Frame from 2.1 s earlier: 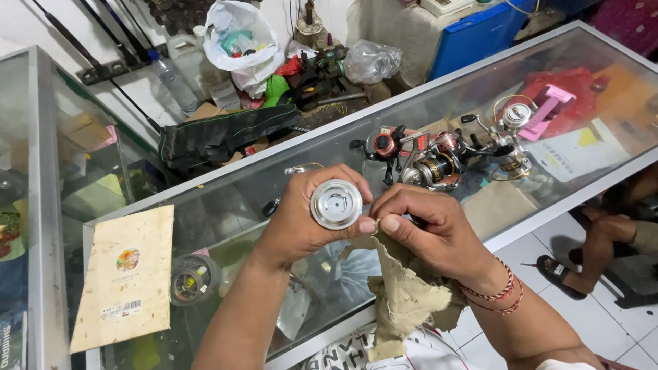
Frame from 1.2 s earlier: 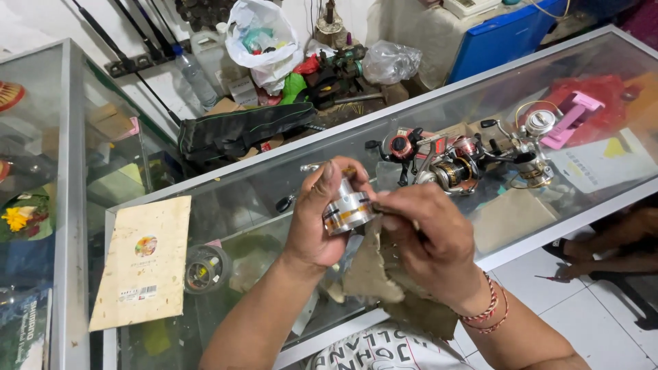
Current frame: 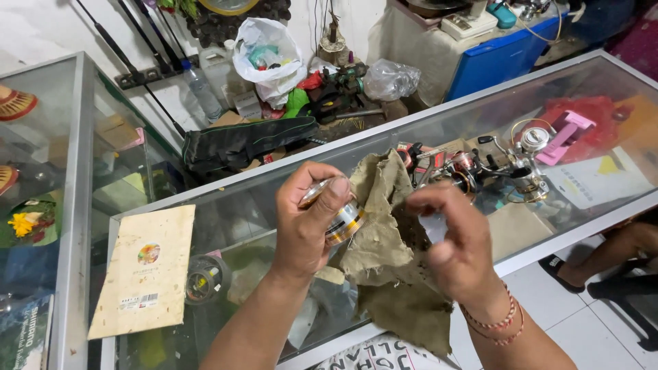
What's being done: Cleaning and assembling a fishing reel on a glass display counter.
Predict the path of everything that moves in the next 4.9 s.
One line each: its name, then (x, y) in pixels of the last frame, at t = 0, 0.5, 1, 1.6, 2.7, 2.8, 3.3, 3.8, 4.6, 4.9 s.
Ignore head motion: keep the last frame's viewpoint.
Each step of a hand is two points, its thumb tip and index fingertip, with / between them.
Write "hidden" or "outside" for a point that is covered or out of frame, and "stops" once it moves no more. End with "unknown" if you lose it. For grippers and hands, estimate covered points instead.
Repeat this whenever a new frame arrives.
silver and gold reel spool: (337, 214) (328, 191) (343, 204) (295, 186) (364, 167) (365, 163) (357, 172) (353, 124) (426, 63) (404, 77)
torn khaki rag: (389, 247) (476, 232) (438, 227) (381, 245) (317, 282) stops
silver spinning reel body: (330, 191) (330, 191) (330, 191) (330, 191) (330, 191) (330, 191) (327, 187) (305, 162) (343, 120) (358, 114)
left hand: (342, 180)/(346, 179) (309, 148)/(339, 168) (326, 164)/(351, 181) (276, 153)/(291, 154) (276, 177)/(280, 160) (284, 191)/(290, 165) (327, 216)/(342, 173) (316, 198)/(329, 160) (367, 173)/(343, 140) (369, 147)/(391, 130)
right hand: (443, 257)/(405, 203) (542, 206)/(562, 199) (355, 260)/(346, 232) (338, 265)/(328, 265) (367, 177)/(363, 157) (373, 171)/(362, 152) (377, 164)/(347, 170) (379, 109)/(335, 119) (457, 58)/(420, 31) (436, 70)/(384, 55)

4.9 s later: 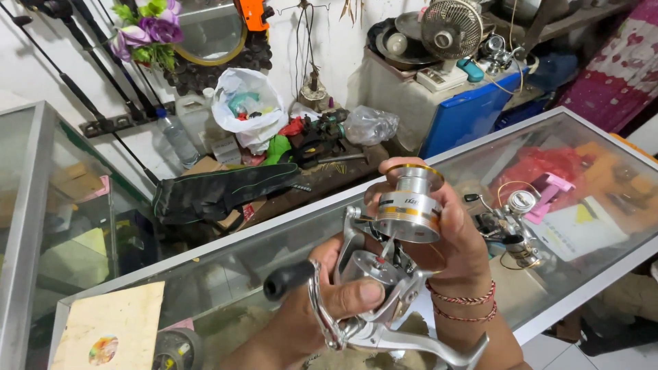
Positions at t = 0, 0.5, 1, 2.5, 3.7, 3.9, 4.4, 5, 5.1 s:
silver and gold reel spool: (410, 203) (392, 214) (377, 200) (367, 216) (362, 227) (366, 229) (372, 242) (361, 250) (362, 246)
silver spinning reel body: (370, 283) (363, 283) (354, 263) (322, 241) (323, 248) (330, 250) stops
left hand: (376, 287)/(392, 240) (375, 277)/(394, 240) (363, 255)/(370, 218) (359, 264)/(333, 198) (361, 277)/(338, 202) (369, 279)/(348, 207) (365, 286)/(345, 208) (360, 291)/(367, 216) (364, 287)/(364, 215)
right hand: (452, 214)/(383, 166) (428, 223)/(362, 178) (404, 198)/(357, 174) (393, 217)/(371, 178) (375, 253)/(359, 199) (383, 250)/(373, 206) (384, 270)/(370, 215) (372, 282)/(361, 226) (366, 275)/(366, 218)

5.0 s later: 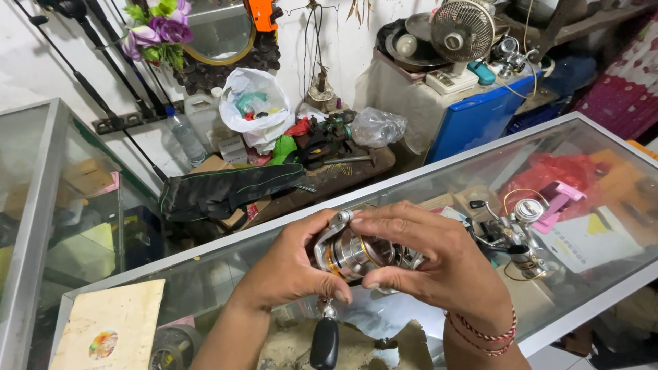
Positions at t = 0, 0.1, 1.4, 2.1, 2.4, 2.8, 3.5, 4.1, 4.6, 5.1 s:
silver and gold reel spool: (355, 254) (357, 250) (262, 228) (280, 251) (283, 260) (298, 280) (302, 288) stops
torn khaki rag: (355, 349) (355, 349) (355, 349) outside outside stops
silver spinning reel body: (327, 255) (328, 252) (266, 262) (275, 277) (276, 283) (286, 295) (289, 303) stops
small round drag knob: hidden hidden (327, 290) (302, 365) (352, 301) (343, 263) (347, 268) (352, 260) (350, 266) (352, 254)
left hand: (353, 295)/(365, 219) (357, 291)/(362, 218) (269, 235)/(266, 224) (302, 274)/(277, 242) (305, 287)/(282, 247) (310, 306)/(300, 259) (294, 331)/(294, 260) outside/(335, 360) (354, 308)/(365, 304) (393, 333)/(397, 338)
right hand: (365, 286)/(356, 230) (359, 280)/(361, 221) (328, 301)/(321, 288) outside/(289, 365) (358, 304)/(338, 289) (349, 259)/(332, 248) (350, 270)/(333, 251) (354, 261)/(339, 246) (354, 265)/(336, 251) (357, 271)/(340, 237)

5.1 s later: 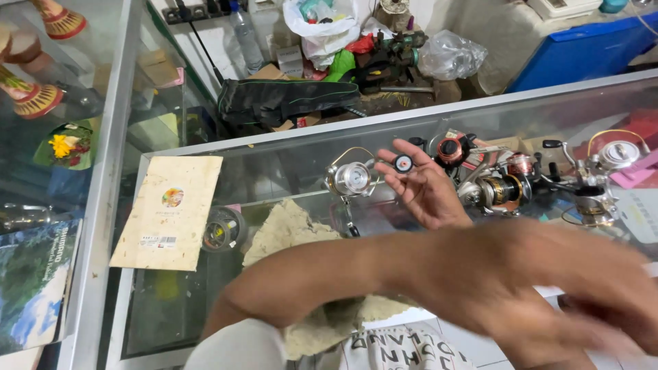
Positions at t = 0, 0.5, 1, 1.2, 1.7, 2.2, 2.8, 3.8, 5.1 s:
silver spinning reel body: (341, 186) (341, 186) (341, 186) (341, 186) (341, 186) (341, 186) (335, 177) (330, 180) (327, 181)
small round drag knob: (403, 163) (384, 183) (378, 193) (375, 196) (367, 198) (392, 176) (377, 176) (358, 177) (356, 176)
left hand: (454, 197)/(457, 203) (368, 193)/(369, 186) (372, 199)/(375, 193) (370, 204)/(377, 198) (367, 198)/(366, 193) (334, 190)/(320, 164) (350, 203)/(343, 155) (348, 198)/(343, 161) (351, 201)/(346, 163)
right hand: (405, 180)/(394, 145) (385, 188)/(374, 161) (376, 199)/(361, 173) (376, 202)/(359, 174) (371, 211)/(358, 175) (390, 187)/(391, 158) (375, 185)/(377, 158) (363, 188)/(356, 180) (364, 181)/(364, 179)

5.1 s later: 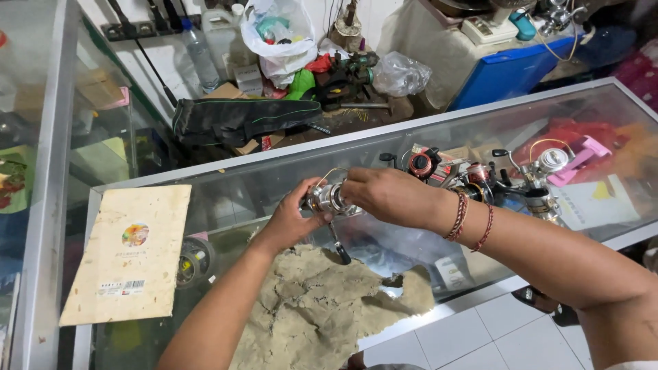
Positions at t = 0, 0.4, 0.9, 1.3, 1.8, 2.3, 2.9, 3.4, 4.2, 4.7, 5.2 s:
right hand: (349, 199)/(348, 198) (343, 190)/(346, 194) (342, 195)/(350, 192) (347, 199)/(341, 195) (340, 194)/(354, 205) (338, 196)/(350, 215) (335, 215)/(351, 227) (336, 203)/(351, 200) (343, 201)/(344, 195) (355, 198)/(344, 194) (343, 207)/(355, 209)

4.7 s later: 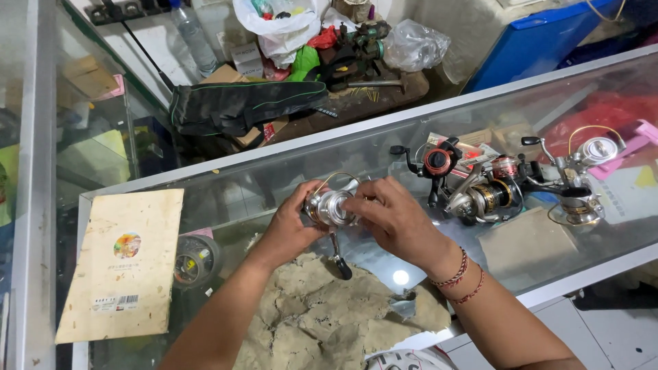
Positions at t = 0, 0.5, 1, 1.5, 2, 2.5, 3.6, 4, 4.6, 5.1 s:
right hand: (359, 209)/(346, 206) (345, 219)/(360, 221) (337, 224)/(345, 229) (352, 209)/(348, 208) (359, 206)/(346, 207) (352, 210)/(344, 207) (343, 213)/(340, 208) (338, 210)/(349, 209) (353, 208)/(345, 211) (359, 188)/(358, 185)

